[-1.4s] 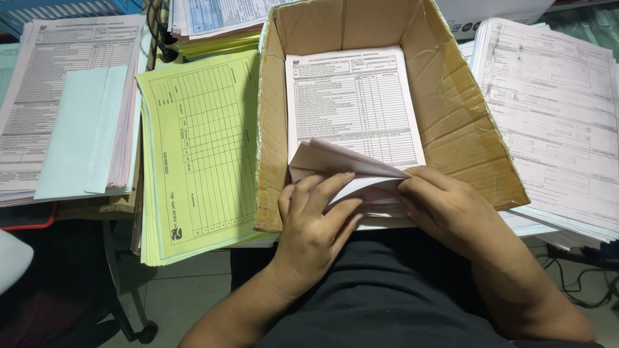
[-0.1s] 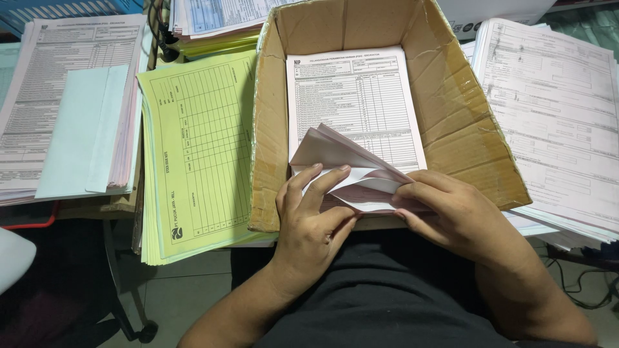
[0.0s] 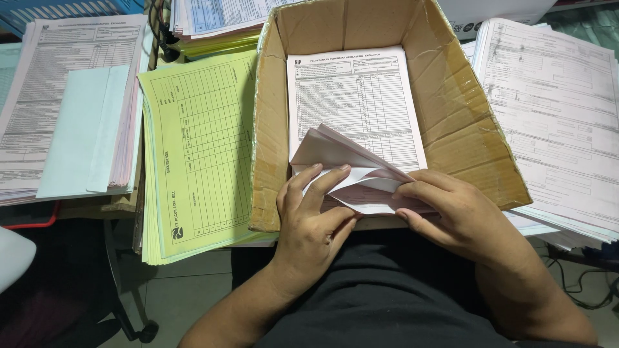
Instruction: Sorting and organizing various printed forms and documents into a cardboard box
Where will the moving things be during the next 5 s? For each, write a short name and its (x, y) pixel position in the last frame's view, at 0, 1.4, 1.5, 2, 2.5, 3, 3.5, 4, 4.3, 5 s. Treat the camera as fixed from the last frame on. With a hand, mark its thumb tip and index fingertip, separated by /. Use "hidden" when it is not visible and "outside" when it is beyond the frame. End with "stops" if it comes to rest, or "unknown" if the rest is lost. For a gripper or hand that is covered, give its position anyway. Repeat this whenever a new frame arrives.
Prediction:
left hand: (357, 215)/(354, 217) (362, 219)/(358, 220) (362, 219)/(360, 219) (362, 220)/(360, 222) (362, 249)/(352, 240) (358, 237)/(364, 226) (361, 252)/(368, 257) (351, 232)/(366, 218) (354, 228)/(360, 223) (359, 230)/(369, 226)
right hand: (400, 212)/(396, 198) (413, 199)/(412, 184) (408, 200)/(411, 186) (420, 185)/(422, 172) (395, 239)/(385, 208) (403, 217)/(392, 208) (414, 195)/(414, 187) (411, 202)/(392, 196) (420, 202)/(397, 189) (426, 181)/(446, 165)

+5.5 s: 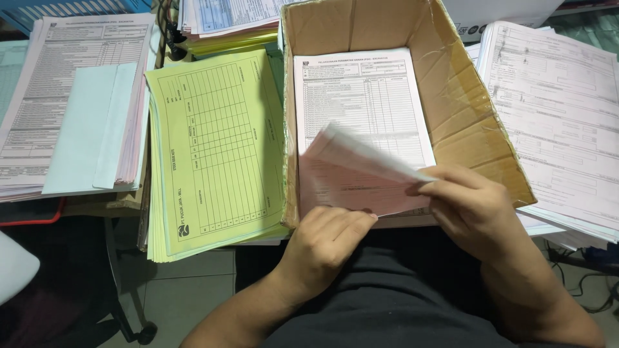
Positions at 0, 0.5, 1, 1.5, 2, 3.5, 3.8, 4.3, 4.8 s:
open cardboard box: (381, 111) (381, 111) (381, 111) (381, 111) (381, 111) (383, 123) (382, 123) (386, 123) (390, 120)
left hand: (361, 228)/(373, 218) (377, 232)/(380, 222) (366, 228)/(375, 220) (382, 253)/(380, 246) (368, 296)/(368, 282) (334, 208)/(310, 167) (341, 218)/(311, 170) (329, 221)/(310, 170) (325, 223)/(317, 168)
right hand: (429, 196)/(413, 192) (436, 176)/(452, 162) (426, 186)/(414, 183) (409, 247)/(397, 235) (616, 198)/(609, 154) (465, 194)/(476, 203) (450, 203)/(449, 154) (458, 200)/(446, 197) (471, 204)/(465, 201)

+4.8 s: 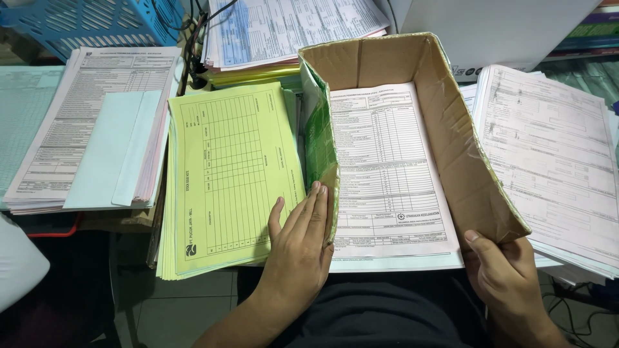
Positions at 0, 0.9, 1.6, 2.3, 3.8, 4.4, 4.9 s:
stack of pale checklist forms: (384, 171) (384, 171) (384, 171) (384, 171) (373, 164) stops
left hand: (330, 243)/(324, 191) (348, 249)/(323, 190) (261, 254)/(264, 210) (228, 220)/(218, 248) (362, 253)/(379, 236) (369, 253)/(371, 251) (370, 249)/(373, 253)
right hand: (471, 231)/(465, 228) (456, 231)/(481, 180) (456, 231)/(478, 177) (457, 229)/(475, 177) (416, 210)/(405, 206) (398, 239)/(396, 234) (429, 204)/(425, 193)

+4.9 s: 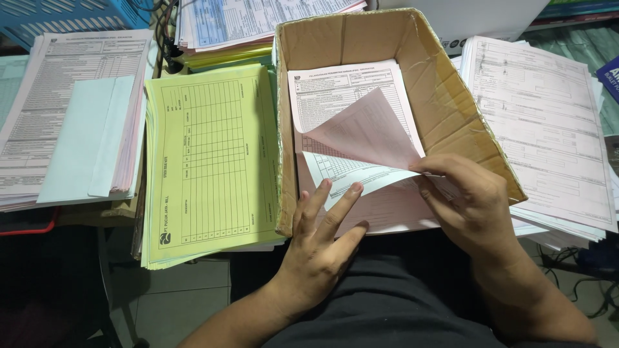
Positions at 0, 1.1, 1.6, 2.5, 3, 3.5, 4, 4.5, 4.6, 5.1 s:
left hand: (361, 229)/(364, 233) (356, 235)/(366, 230) (364, 241)/(368, 228) (354, 236)/(367, 226) (348, 240)/(368, 220) (376, 271)/(383, 259) (325, 252)/(327, 240) (322, 251)/(319, 242) (335, 267)/(332, 255) (362, 244)/(371, 234)
right hand: (418, 180)/(414, 169) (418, 184)/(434, 148) (405, 200)/(400, 201) (405, 220)/(391, 210) (408, 215)/(390, 212) (403, 288)/(375, 240) (396, 250)/(380, 230) (388, 239)/(376, 227) (392, 233)/(379, 224) (415, 197)/(419, 196)

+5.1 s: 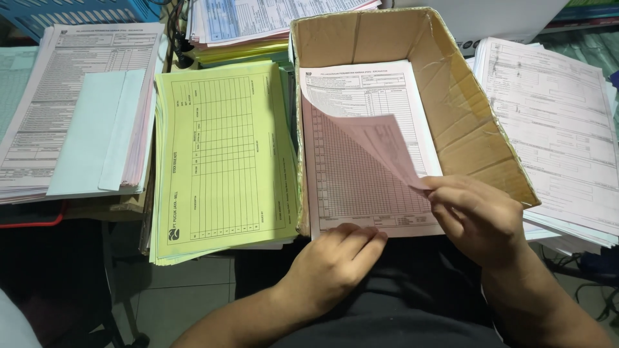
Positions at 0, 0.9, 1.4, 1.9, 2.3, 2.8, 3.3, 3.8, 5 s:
stack of smudged pink forms: (550, 131) (550, 131) (550, 131) (550, 131) (550, 131) (550, 131) (558, 134) (578, 131) (589, 92)
left hand: (371, 244)/(381, 234) (377, 251)/(386, 238) (312, 237)/(294, 208) (322, 232)/(312, 198) (326, 235)/(314, 198) (312, 226)/(308, 200) (310, 226)/(304, 202) (311, 225)/(303, 202) (387, 121)/(424, 137)
right hand: (426, 198)/(430, 197) (401, 246)/(395, 225) (402, 223)/(387, 210) (392, 231)/(368, 199) (390, 239)/(371, 206) outside (595, 146)/(610, 155) (510, 235)/(510, 183) outside

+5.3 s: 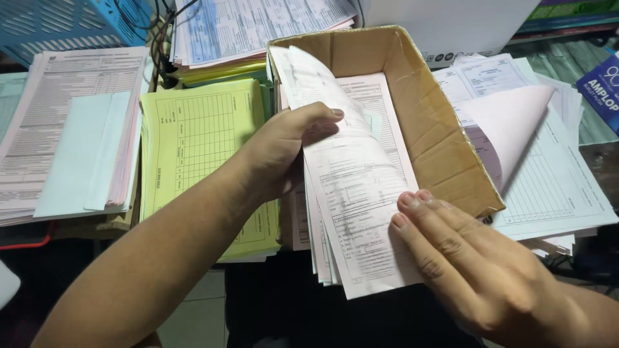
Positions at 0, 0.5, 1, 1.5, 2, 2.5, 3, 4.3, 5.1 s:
stack of smudged pink forms: (348, 174) (316, 109) (386, 95) (397, 83) (387, 87) (392, 78) (376, 79) (378, 83) (341, 147)
left hand: (341, 115)/(350, 129) (315, 124)/(335, 119) (315, 153)/(327, 136) (308, 129)/(290, 117) (308, 126)/(297, 129) (327, 136)/(297, 111) (299, 112)/(268, 94) (304, 126)/(297, 95) (285, 162)/(272, 120)
right hand: (421, 254)/(401, 218) (393, 194)/(404, 125) (466, 131)/(490, 112) (472, 134)/(497, 123) (453, 141)/(485, 113) (441, 135)/(490, 84) (449, 112)/(474, 96) (431, 130)/(445, 105) (405, 146)/(403, 112)

